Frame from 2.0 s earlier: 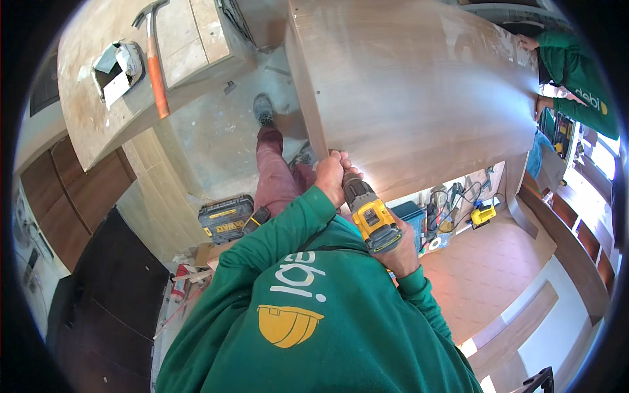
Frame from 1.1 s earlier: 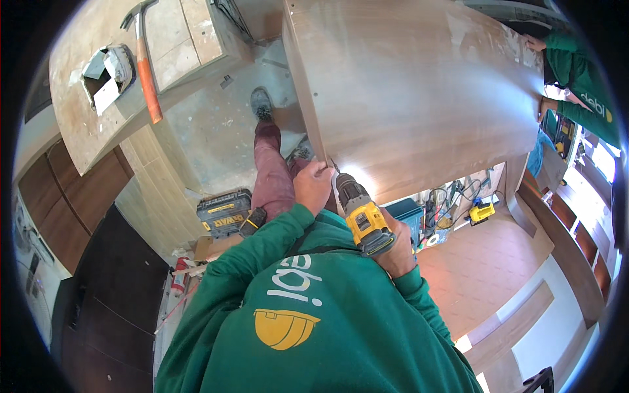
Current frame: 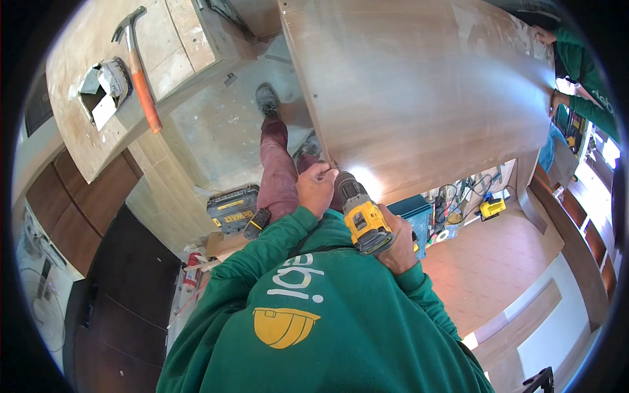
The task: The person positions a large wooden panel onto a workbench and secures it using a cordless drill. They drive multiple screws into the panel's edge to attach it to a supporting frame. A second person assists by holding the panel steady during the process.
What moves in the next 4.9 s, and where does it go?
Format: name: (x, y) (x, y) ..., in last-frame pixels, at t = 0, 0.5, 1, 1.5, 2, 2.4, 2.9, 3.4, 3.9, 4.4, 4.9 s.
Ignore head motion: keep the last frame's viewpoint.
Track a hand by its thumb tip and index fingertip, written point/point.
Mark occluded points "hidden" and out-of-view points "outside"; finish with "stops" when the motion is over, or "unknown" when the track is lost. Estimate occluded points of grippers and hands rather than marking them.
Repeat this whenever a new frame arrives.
yellow cordless drill: (364, 216) (362, 212) (360, 212) (358, 204) (400, 232) (409, 254) (406, 249) (403, 240) (395, 235) (419, 214) (420, 228)
small white cardboard screw box: (104, 91) (104, 91) (104, 91) (104, 91) (104, 91) (104, 91) (104, 91) (104, 91) (93, 89) (338, 58) (529, 92)
left hand: (334, 171)/(330, 166) (335, 170)/(329, 166) (334, 171)/(329, 167) (325, 163)/(323, 158) (316, 134)/(310, 139) (317, 140)/(313, 133) (234, 112)/(238, 121) (96, 91)/(103, 87) (94, 96)/(98, 97) (295, 51)/(290, 56) (385, 82)/(366, 71)
right hand: (359, 231)/(372, 217) (360, 230)/(370, 212) (362, 226)/(371, 207) (362, 216)/(373, 193) (384, 246)/(402, 233) (416, 248)/(415, 247) (411, 241)/(413, 242) (388, 239)/(393, 236) (381, 241)/(389, 236) (408, 217)/(413, 214) (411, 230)/(414, 229)

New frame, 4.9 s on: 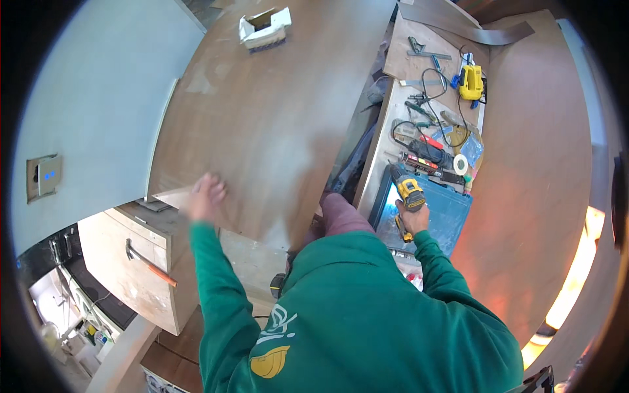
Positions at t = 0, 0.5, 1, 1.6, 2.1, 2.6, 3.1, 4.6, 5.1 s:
yellow cordless drill: (408, 192) (398, 221) (399, 252) (397, 239) (407, 185) (387, 39) (380, 42) outside outside
orange-handled claw hammer: (148, 263) (148, 263) (149, 255) (151, 251) (142, 243) (229, 142) (242, 125) (254, 102) (255, 114)
left hand: (207, 175)/(210, 175) (164, 283)/(165, 285) (157, 255)/(161, 262) (166, 252)/(165, 258) (163, 243)/(166, 247) (255, 151)/(249, 160) (268, 136)/(258, 143) (276, 102)/(268, 112) (273, 111)/(266, 119)
right hand: (398, 203)/(407, 197) (391, 230)/(396, 218) (392, 261)/(401, 253) (392, 248)/(396, 240) (400, 201)/(406, 189) (374, 59)/(380, 53) (366, 61)/(371, 55) (399, 43)/(403, 43) outside

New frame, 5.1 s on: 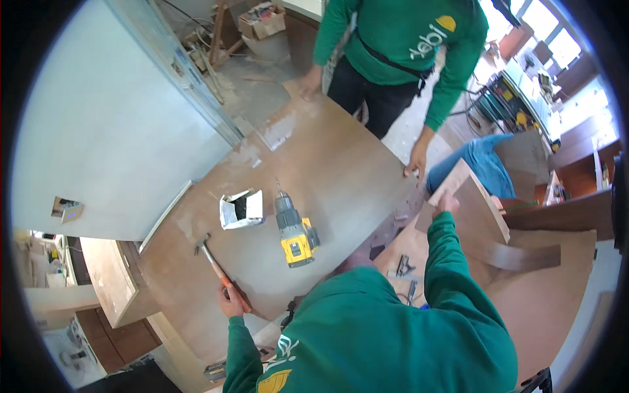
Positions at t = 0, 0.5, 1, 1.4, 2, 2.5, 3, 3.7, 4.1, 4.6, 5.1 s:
yellow cordless drill: (294, 236) (294, 236) (294, 236) (294, 236) (294, 236) (294, 236) (294, 236) (275, 242) (278, 238) (319, 212) (329, 197)
left hand: (230, 285)/(225, 283) (228, 288)/(228, 290) (238, 300)/(240, 303) (240, 298)/(243, 301) (239, 304)/(239, 309) (258, 307)/(257, 310) (244, 267)/(242, 264) (291, 235)/(263, 245) (295, 227)/(273, 234) (339, 186)/(324, 211) (344, 162)/(332, 193)
right hand: (446, 185)/(445, 191) (386, 135)/(385, 136) (381, 116)/(379, 126) (391, 169)/(397, 161) (391, 177)/(393, 171) (413, 128)/(410, 150) (539, 117)/(520, 170) (412, 135)/(415, 142) (426, 143)/(428, 147) (405, 129)/(409, 131) (396, 116)/(399, 117)

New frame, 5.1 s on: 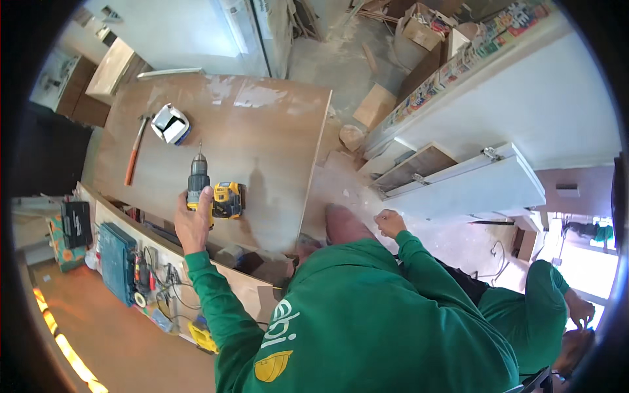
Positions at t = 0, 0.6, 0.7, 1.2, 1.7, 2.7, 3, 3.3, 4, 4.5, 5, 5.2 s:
yellow cordless drill: (203, 193) (200, 212) (200, 217) (205, 226) (207, 218) (215, 153) stops
left hand: (209, 189)/(193, 193) (216, 224)/(187, 228) (210, 236)/(181, 232) (218, 241)/(193, 246) (218, 228)/(188, 238) (218, 154)/(191, 178) (263, 269)/(272, 282) (279, 257)/(288, 255) (283, 254)/(292, 254) stops
right hand: (378, 217)/(380, 220) (335, 91)/(335, 96) (322, 85)/(323, 88) (314, 100)/(315, 103) (314, 104)/(317, 108) (366, 131)/(367, 127) (362, 120)/(363, 119) (329, 98)/(329, 98) (323, 95)/(322, 94) stops

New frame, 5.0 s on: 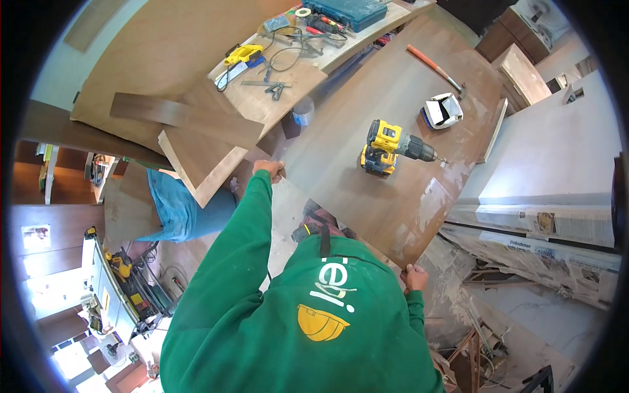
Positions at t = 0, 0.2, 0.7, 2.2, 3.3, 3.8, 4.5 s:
yellow cordless drill: (393, 143) (393, 143) (393, 143) (393, 143) (393, 143) (395, 147) (456, 197)
left hand: (283, 164)/(279, 171) (282, 166)/(278, 173) (283, 166)/(273, 169) (276, 163)/(275, 170) (282, 167)/(277, 172) (280, 167)/(276, 172) (348, 219)/(329, 186)
right hand: (409, 264)/(407, 266) (409, 264)/(406, 265) (407, 262)/(405, 270) (402, 263)/(401, 269) (371, 188)/(396, 183) (369, 152)/(391, 144) (425, 215)/(444, 191)

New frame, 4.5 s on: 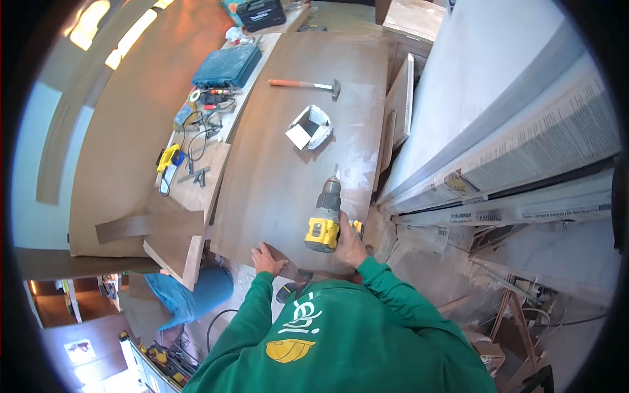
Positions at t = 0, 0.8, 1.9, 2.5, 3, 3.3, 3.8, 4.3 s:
yellow cordless drill: (326, 218) (353, 223) (366, 221) (363, 207) (354, 203) (353, 202) (392, 277) (399, 302)
left hand: (286, 263)/(259, 242) (290, 208)/(282, 205) (293, 145)/(296, 147) (298, 195)/(297, 195) (332, 258)/(329, 256) (371, 287)/(370, 283) (372, 313)/(372, 312) (372, 300)/(372, 296)
right hand: (321, 242)/(333, 210) (355, 225)/(342, 228) (360, 229)/(354, 229) (364, 230)/(358, 224) (344, 218)/(341, 208) (341, 214)/(334, 190) (398, 280)/(394, 266) (414, 298)/(402, 291)

